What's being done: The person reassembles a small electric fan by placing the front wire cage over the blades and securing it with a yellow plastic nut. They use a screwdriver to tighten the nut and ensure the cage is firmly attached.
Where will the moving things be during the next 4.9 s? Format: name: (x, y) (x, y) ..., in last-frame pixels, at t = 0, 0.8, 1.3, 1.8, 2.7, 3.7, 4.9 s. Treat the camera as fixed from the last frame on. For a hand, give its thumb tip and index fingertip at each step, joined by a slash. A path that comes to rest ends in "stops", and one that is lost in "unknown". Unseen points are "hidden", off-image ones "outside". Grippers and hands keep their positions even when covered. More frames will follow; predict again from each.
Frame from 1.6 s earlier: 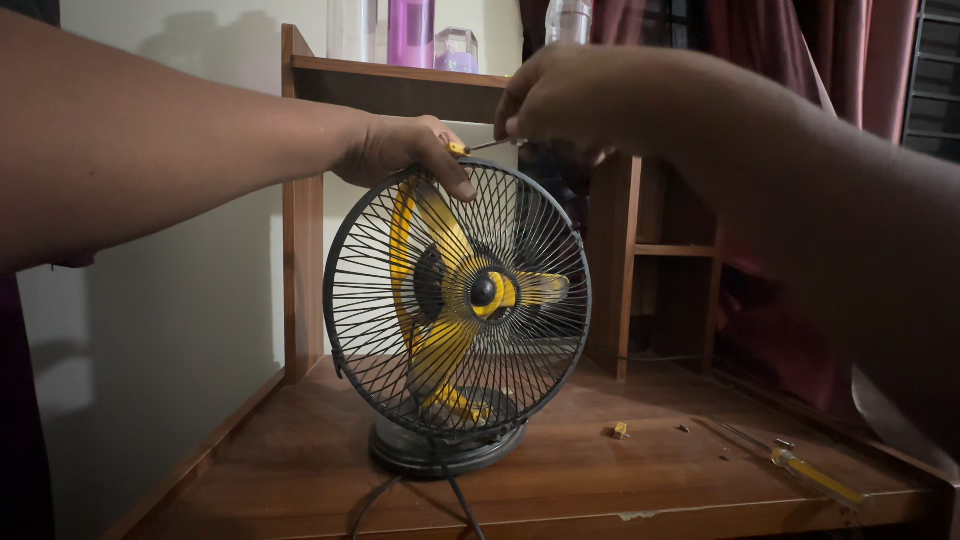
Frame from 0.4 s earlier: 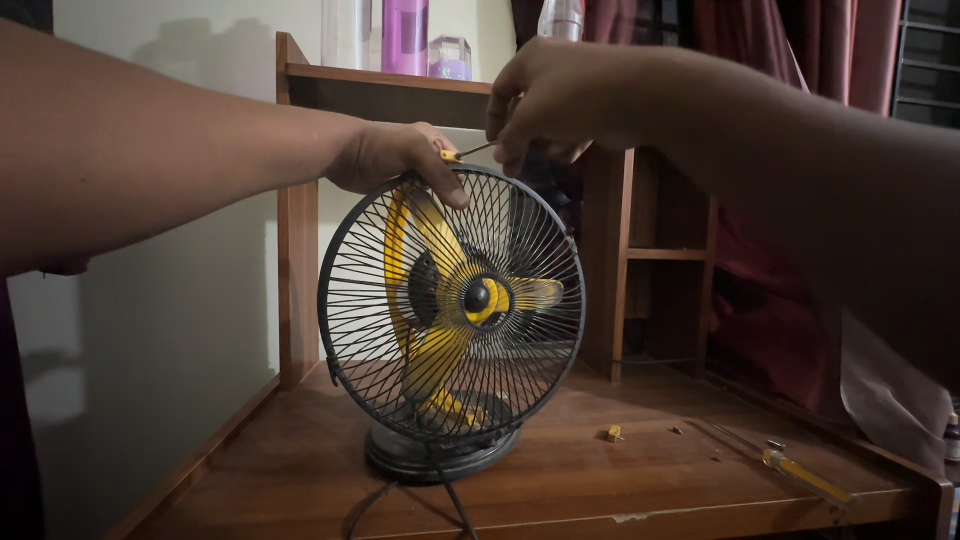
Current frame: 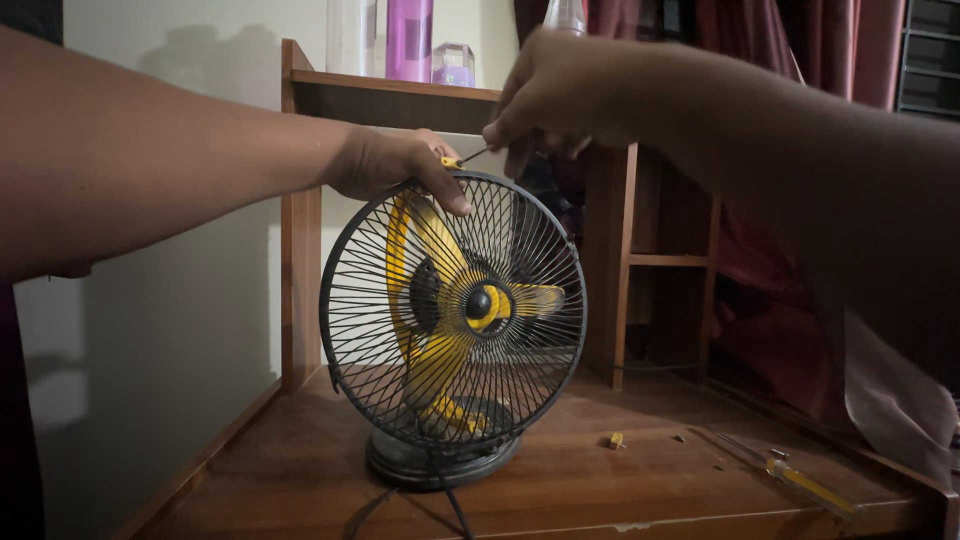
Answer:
right hand: (496, 136)/(504, 143) (488, 127)/(493, 141) (501, 162)/(502, 149) (506, 153)/(497, 154) (511, 156)/(496, 147) (493, 143)/(496, 149) (504, 160)/(495, 159)

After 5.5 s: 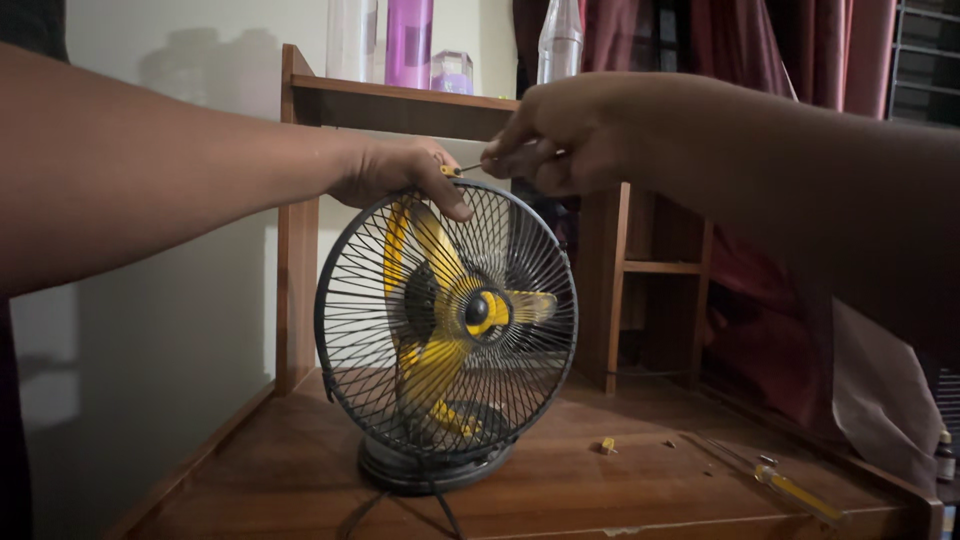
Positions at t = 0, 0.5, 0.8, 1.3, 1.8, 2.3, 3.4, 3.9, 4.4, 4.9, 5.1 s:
right hand: (498, 146)/(494, 159) (494, 147)/(490, 151) (490, 154)/(490, 159) (494, 151)/(490, 160) (495, 163)/(492, 162) (489, 147)/(490, 165) (490, 160)/(485, 171) (487, 150)/(490, 166) (489, 170)/(486, 161) (491, 149)/(493, 163) (502, 170)/(499, 167)

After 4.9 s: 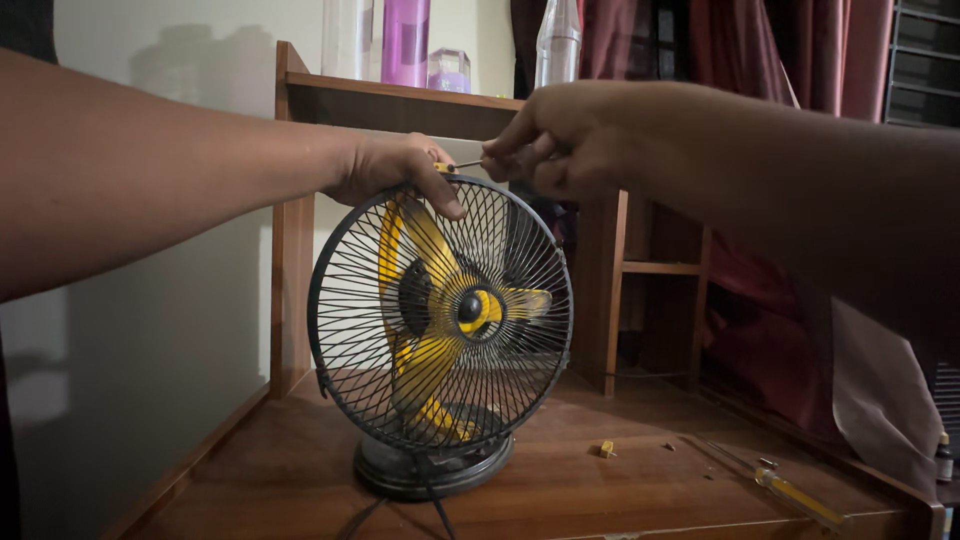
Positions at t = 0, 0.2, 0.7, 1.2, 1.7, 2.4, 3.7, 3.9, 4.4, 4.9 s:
right hand: (489, 143)/(491, 157) (500, 164)/(497, 161) (484, 145)/(487, 157) (494, 162)/(482, 151) (488, 148)/(485, 160) (485, 152)/(481, 162) (492, 159)/(486, 156) (483, 149)/(481, 151) (501, 156)/(496, 161) (486, 144)/(488, 156)

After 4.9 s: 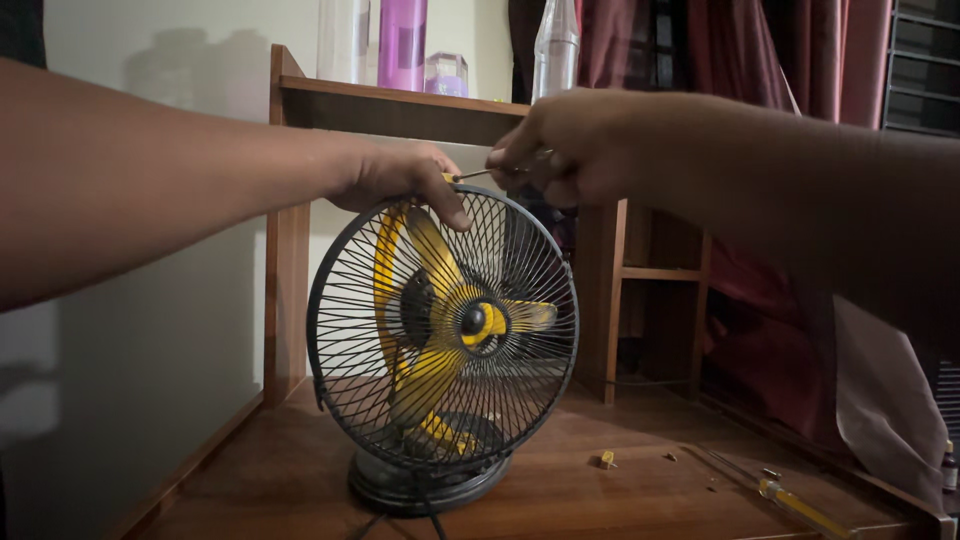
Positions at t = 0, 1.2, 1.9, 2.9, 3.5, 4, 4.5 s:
small dark-handled screwdriver: (501, 168) (489, 171) (500, 197) (492, 181) (488, 179) (487, 182) (495, 180)
right hand: (488, 156)/(489, 168) (492, 184)/(485, 180) (497, 206)/(497, 200) (489, 179)/(497, 179) (486, 178)/(494, 178) (483, 180)/(496, 182) (486, 188)/(492, 190)

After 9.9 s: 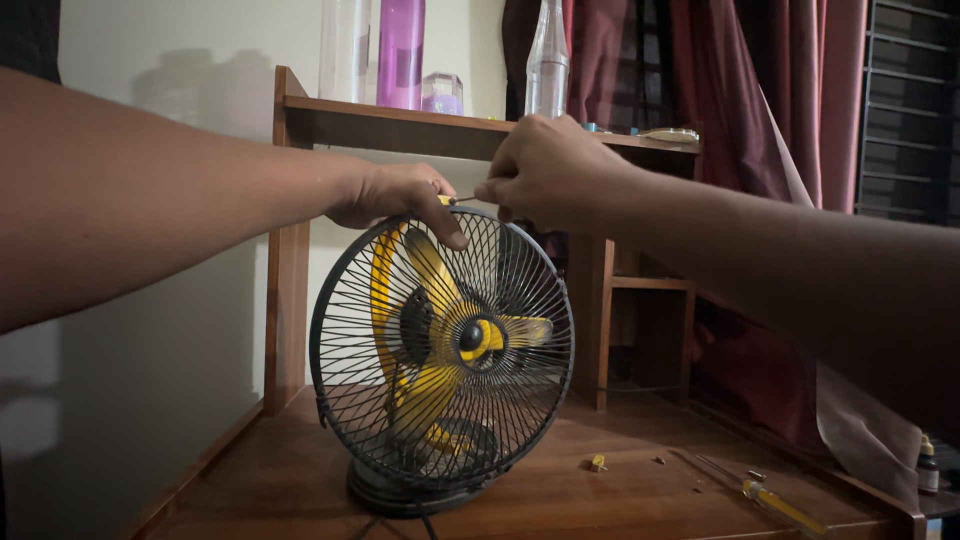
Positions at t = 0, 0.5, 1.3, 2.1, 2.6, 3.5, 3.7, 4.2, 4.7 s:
small dark-handled screwdriver: (486, 195) (484, 194) (485, 201) (590, 379) (599, 344) (621, 257) (551, 203) (496, 179) (478, 191)
left hand: (456, 242)/(455, 239) (459, 242)/(458, 239) (459, 241)/(459, 236) (463, 243)/(459, 234) (466, 248)/(457, 240) (465, 250)/(452, 241) (459, 243)/(453, 237) (458, 234)/(456, 230) (441, 211)/(442, 222)
right hand: (482, 194)/(498, 202) (482, 200)/(493, 199) (488, 206)/(498, 209) (580, 368)/(582, 404) (525, 405)/(531, 420) (558, 266)/(556, 253) (495, 230)/(493, 221) (447, 193)/(452, 190) (448, 202)/(455, 202)

